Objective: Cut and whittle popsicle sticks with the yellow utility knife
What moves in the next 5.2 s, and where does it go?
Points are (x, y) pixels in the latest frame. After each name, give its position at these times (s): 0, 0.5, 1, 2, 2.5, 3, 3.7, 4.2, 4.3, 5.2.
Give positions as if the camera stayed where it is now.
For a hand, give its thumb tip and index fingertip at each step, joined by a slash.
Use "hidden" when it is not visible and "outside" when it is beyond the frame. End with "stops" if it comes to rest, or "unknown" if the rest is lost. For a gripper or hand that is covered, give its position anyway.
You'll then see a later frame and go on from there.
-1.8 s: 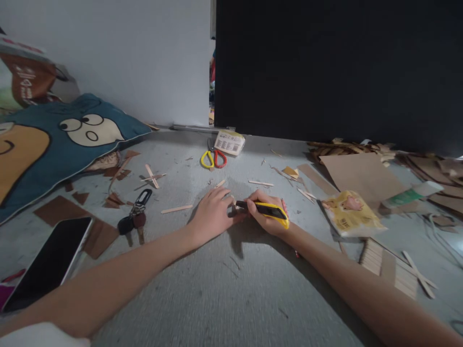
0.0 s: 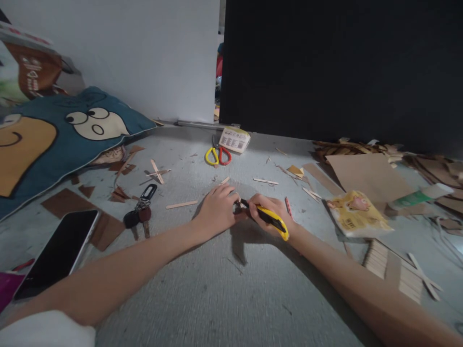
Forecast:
yellow utility knife: (268, 216) (267, 214) (266, 218) (275, 186) (273, 186) (270, 183) (271, 185) (269, 185) stops
left hand: (243, 212)/(239, 207) (242, 212)/(238, 206) (243, 211)/(238, 206) (247, 214)/(245, 198) stops
right hand: (250, 207)/(250, 212) (249, 207)/(253, 212) (249, 209)/(253, 214) (255, 188)/(253, 193) (254, 190)/(253, 194) (245, 190)/(248, 195) (256, 178)/(257, 175) (257, 163)/(271, 187) (254, 162)/(269, 184) (257, 166)/(272, 184)

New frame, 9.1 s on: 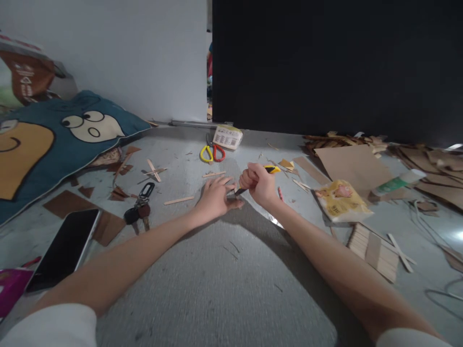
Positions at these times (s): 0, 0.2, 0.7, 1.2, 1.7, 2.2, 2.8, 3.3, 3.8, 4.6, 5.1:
yellow utility knife: (257, 180) (256, 180) (258, 178) (257, 179) (249, 196) (247, 195) (244, 196) (250, 189) (252, 187) (231, 196) (230, 194)
wooden popsicle stick: (236, 196) (237, 196) (236, 196) (234, 196) (233, 188) (231, 183) (228, 181) (232, 178) (234, 178) (220, 161) (219, 161)
left hand: (242, 204)/(237, 188) (244, 204)/(237, 190) (241, 205)/(238, 188) (241, 205)/(238, 188) (238, 192)/(233, 177) (236, 185)/(227, 169) (236, 181)/(222, 169) (227, 173)/(225, 178) (229, 176)/(226, 181) (215, 167)/(216, 174) (216, 168)/(217, 176)
right hand: (245, 164)/(259, 180) (245, 162)/(259, 179) (246, 159)/(259, 177) (253, 156)/(263, 180) (235, 190)/(240, 192) (235, 189)/(237, 192) (230, 198)/(237, 193) (241, 180)/(243, 183) (243, 177)/(244, 180) (243, 202)/(228, 193) (257, 176)/(262, 173)

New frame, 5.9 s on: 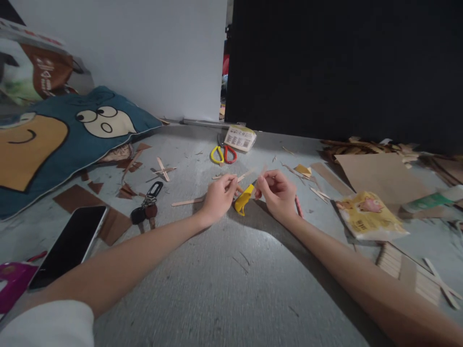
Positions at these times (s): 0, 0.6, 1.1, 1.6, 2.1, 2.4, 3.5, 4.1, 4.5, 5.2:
yellow utility knife: (245, 198) (245, 198) (245, 198) (245, 198) (245, 198) (245, 198) (245, 198) (243, 200) (251, 185) (293, 168)
wooden popsicle stick: (243, 176) (243, 179) (240, 180) (243, 177) (243, 178) (243, 179) (239, 172) (223, 164) (234, 166) (243, 195)
thin whittled popsicle stick: (263, 179) (261, 181) (251, 181) (247, 182) (247, 184) (248, 184) (248, 180) hidden hidden (264, 176)
left hand: (239, 178)/(239, 184) (239, 179)/(243, 182) (237, 177)/(241, 182) (236, 178)/(241, 181) (242, 178)/(246, 181) (242, 179)/(247, 181) (233, 174)/(238, 175) (227, 169)/(226, 175) (231, 178)/(230, 183) (238, 200)/(247, 187)
right hand: (259, 178)/(261, 182) (257, 182)/(260, 181) (254, 187)/(249, 183) (251, 191)/(241, 186) (250, 190)/(241, 186) (251, 189)/(241, 187) (254, 189)/(245, 185) (252, 197)/(239, 194) (256, 189)/(251, 181) (278, 167)/(277, 166)

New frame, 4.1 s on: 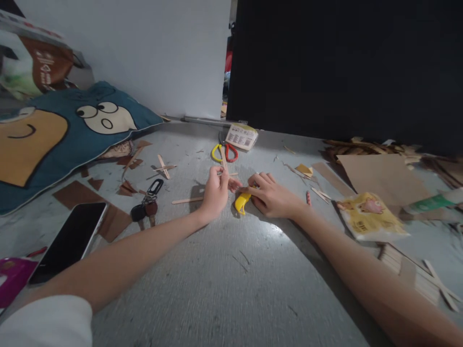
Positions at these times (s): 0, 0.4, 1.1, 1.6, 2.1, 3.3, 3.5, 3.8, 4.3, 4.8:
yellow utility knife: (244, 199) (252, 183) (293, 168) (282, 176) (276, 191) (272, 195) (273, 196) (272, 201) (275, 196) (276, 197)
wooden popsicle stick: (224, 162) (235, 165) (244, 194) (242, 191) (239, 186) (240, 188) stops
left hand: (228, 167)/(226, 173) (232, 176)/(230, 182) (239, 198)/(248, 186) (243, 200)/(244, 189) (239, 196)/(242, 184) (243, 202)/(241, 191) stops
right hand: (253, 196)/(239, 192) (257, 187)/(252, 180) (279, 166)/(278, 165) (268, 170)/(263, 168) (252, 183)/(250, 182) (249, 188)/(250, 194) (249, 189)/(250, 195) (250, 192)/(250, 198) (250, 190)/(252, 197) (252, 187)/(252, 195)

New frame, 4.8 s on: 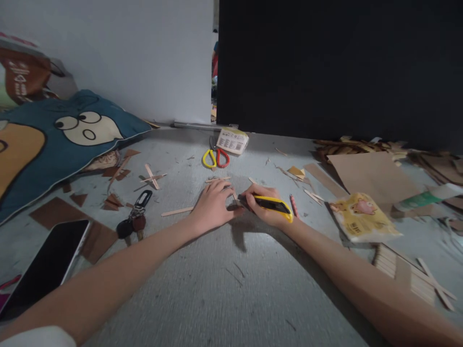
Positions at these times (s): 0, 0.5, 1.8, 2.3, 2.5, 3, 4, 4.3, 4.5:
yellow utility knife: (269, 203) (266, 207) (264, 205) (266, 201) (269, 189) (275, 181) (269, 187) stops
right hand: (244, 194)/(245, 202) (243, 199)/(245, 205) (244, 198)/(246, 203) (244, 195)/(247, 202) (246, 188)/(247, 195) (251, 181)/(251, 187) (244, 185)/(247, 192) stops

